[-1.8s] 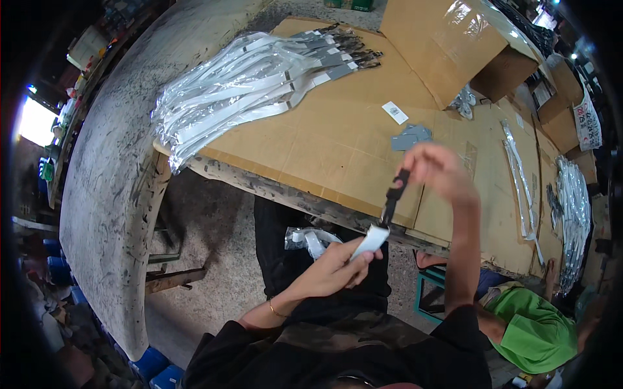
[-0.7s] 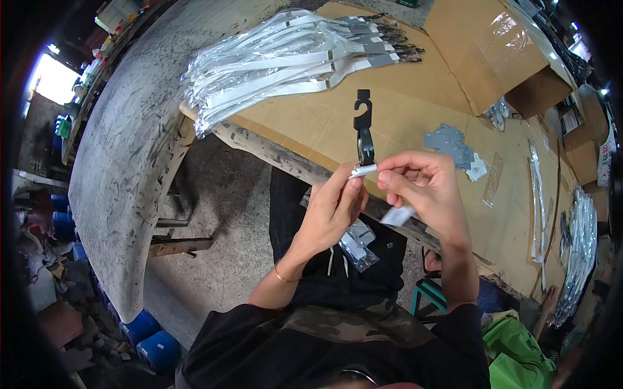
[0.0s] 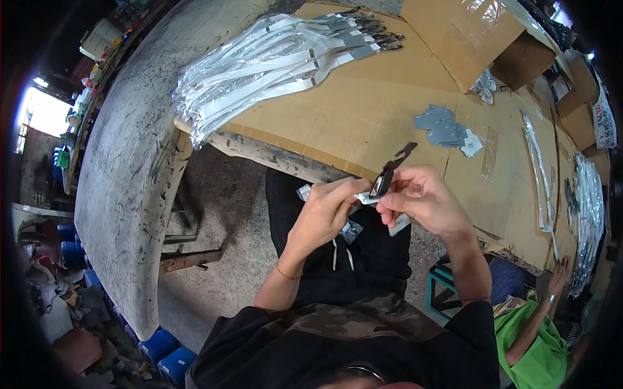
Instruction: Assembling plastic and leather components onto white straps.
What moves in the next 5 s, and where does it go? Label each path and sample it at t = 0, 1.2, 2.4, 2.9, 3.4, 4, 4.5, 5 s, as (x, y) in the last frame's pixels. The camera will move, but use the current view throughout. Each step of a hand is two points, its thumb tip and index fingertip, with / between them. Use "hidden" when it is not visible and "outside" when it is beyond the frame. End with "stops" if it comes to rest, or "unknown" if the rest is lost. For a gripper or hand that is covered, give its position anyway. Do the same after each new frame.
white strap with black hanger hook: (367, 197) (366, 206) (374, 209) (377, 200) (380, 202) (382, 196) (377, 195) (384, 188)
gray hang tag with string: (399, 224) (404, 233) hidden (415, 205) (410, 215) (391, 207) (405, 209) (401, 208)
left hand: (358, 193)/(366, 185) (361, 206)/(374, 192) (372, 214)/(379, 198) (377, 202)/(385, 199) (387, 210)/(390, 201) (405, 224)/(400, 196) (386, 197)/(389, 202) (385, 193)/(397, 197)
right hand: (383, 198)/(377, 196) (402, 219)/(392, 207) (403, 211)/(395, 208) (460, 196)/(450, 193) (450, 161)/(443, 157) (460, 171)/(450, 163) (421, 200)/(421, 191) (448, 200)/(444, 193)

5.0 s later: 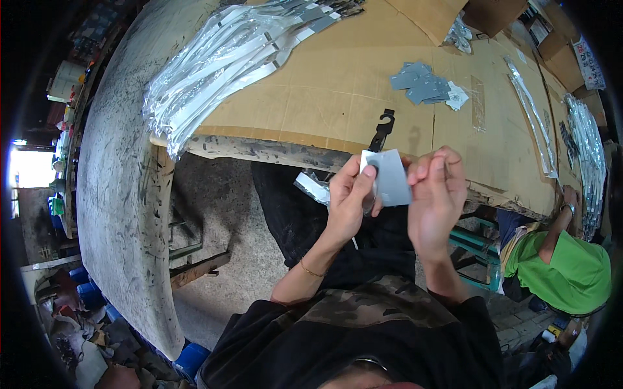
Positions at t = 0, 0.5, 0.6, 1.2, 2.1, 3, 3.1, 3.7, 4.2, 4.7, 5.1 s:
white strap with black hanger hook: (367, 159) (388, 161) (386, 168) (373, 163) (372, 162) (366, 157) (365, 157) (374, 144) (337, 177) (353, 140) (354, 140)
gray hang tag with string: (389, 178) (379, 191) (383, 197) (378, 191) (376, 189) (372, 182) (371, 182) (369, 165) (371, 149) (385, 99) (392, 102)
left hand: (369, 165)/(384, 166) (387, 191)/(396, 178) (392, 199)/(397, 184) (372, 169)/(389, 165) (368, 171)/(383, 171) (366, 164)/(379, 171) (365, 163)/(379, 170) (377, 167)/(382, 166) (374, 194)/(356, 133) (356, 163)/(351, 138) (353, 160)/(347, 139)
right hand: (440, 161)/(434, 153) (474, 143)/(467, 136) (470, 144)/(464, 137) (396, 190)/(400, 174) (394, 185)/(399, 174) (397, 152)/(395, 140) (390, 158)/(385, 147) (387, 153)/(393, 136) (385, 135)/(394, 118) (399, 86)/(415, 82) (407, 85)/(421, 83)

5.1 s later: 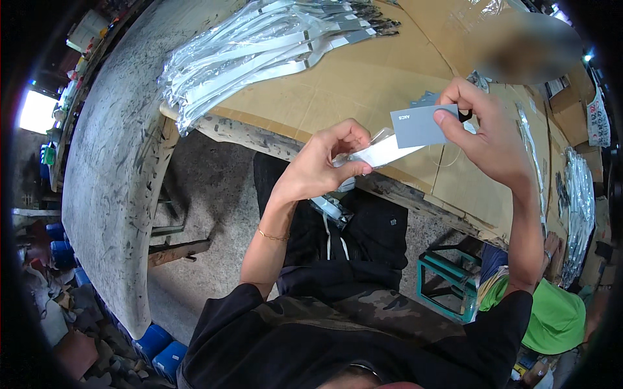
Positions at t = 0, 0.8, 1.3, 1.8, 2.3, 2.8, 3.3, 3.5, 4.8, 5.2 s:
white strap with black hanger hook: (380, 153) (406, 150) (402, 143) (392, 146) (382, 157) (380, 171) (381, 155) (381, 154) stops
gray hang tag with string: (423, 125) (428, 107) (440, 100) (431, 127) (417, 144) (401, 137) (395, 119) (402, 116) (401, 95) (411, 98)
clear plastic sleeve: (346, 181) (358, 182) (363, 175) (362, 178) (365, 179) (365, 184) (364, 177) (362, 186) (362, 172) (362, 172)
left hand: (371, 171)/(370, 150) (391, 152)/(390, 142) (386, 133)/(389, 138) (385, 133)/(385, 142) (372, 143)/(375, 151) (381, 155)/(385, 157) (380, 140)/(382, 141) (386, 161)/(386, 155) (399, 119)/(398, 116) (403, 125)/(396, 123)
right hand: (441, 114)/(451, 115) (442, 97)/(448, 94) (460, 88)/(462, 92) (444, 109)/(443, 111) (424, 128)/(434, 136) (408, 128)/(412, 124) (406, 109)/(409, 100) (407, 102)/(413, 97) (411, 94)/(417, 94) (422, 90)/(428, 90)

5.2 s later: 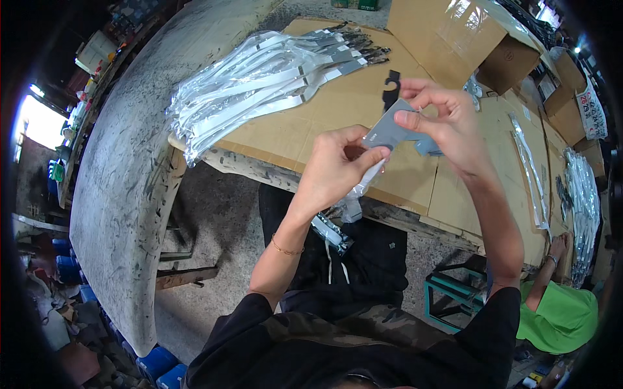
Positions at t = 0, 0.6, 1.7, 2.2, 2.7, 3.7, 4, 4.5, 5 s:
white strap with black hanger hook: (368, 177) (363, 176) (389, 111) (392, 120) (384, 117) (391, 122) (389, 128) (386, 127) (376, 132)
gray hang tag with string: (391, 126) (385, 122) (435, 2) (435, 26) (421, 20) (432, 42) (432, 47) (428, 49) (419, 62)
clear plastic sleeve: (352, 199) (349, 200) (372, 144) (379, 148) (373, 143) (380, 142) (381, 143) (377, 145) (367, 147)
left hand: (386, 152)/(381, 151) (380, 153)/(373, 148) (412, 61)/(415, 59) (401, 42)/(414, 53) (414, 26)/(418, 26) (431, 27)/(428, 27) (433, 33)/(431, 27) (426, 22)/(426, 27) (425, 34)/(424, 33)
right hand: (399, 119)/(407, 117) (394, 108)/(395, 111) outside/(467, 2) (437, 13)/(462, 15) outside (452, 14)/(434, 0) (455, 35)/(441, 13) (466, 27)/(436, 6) (457, 33)/(440, 12)

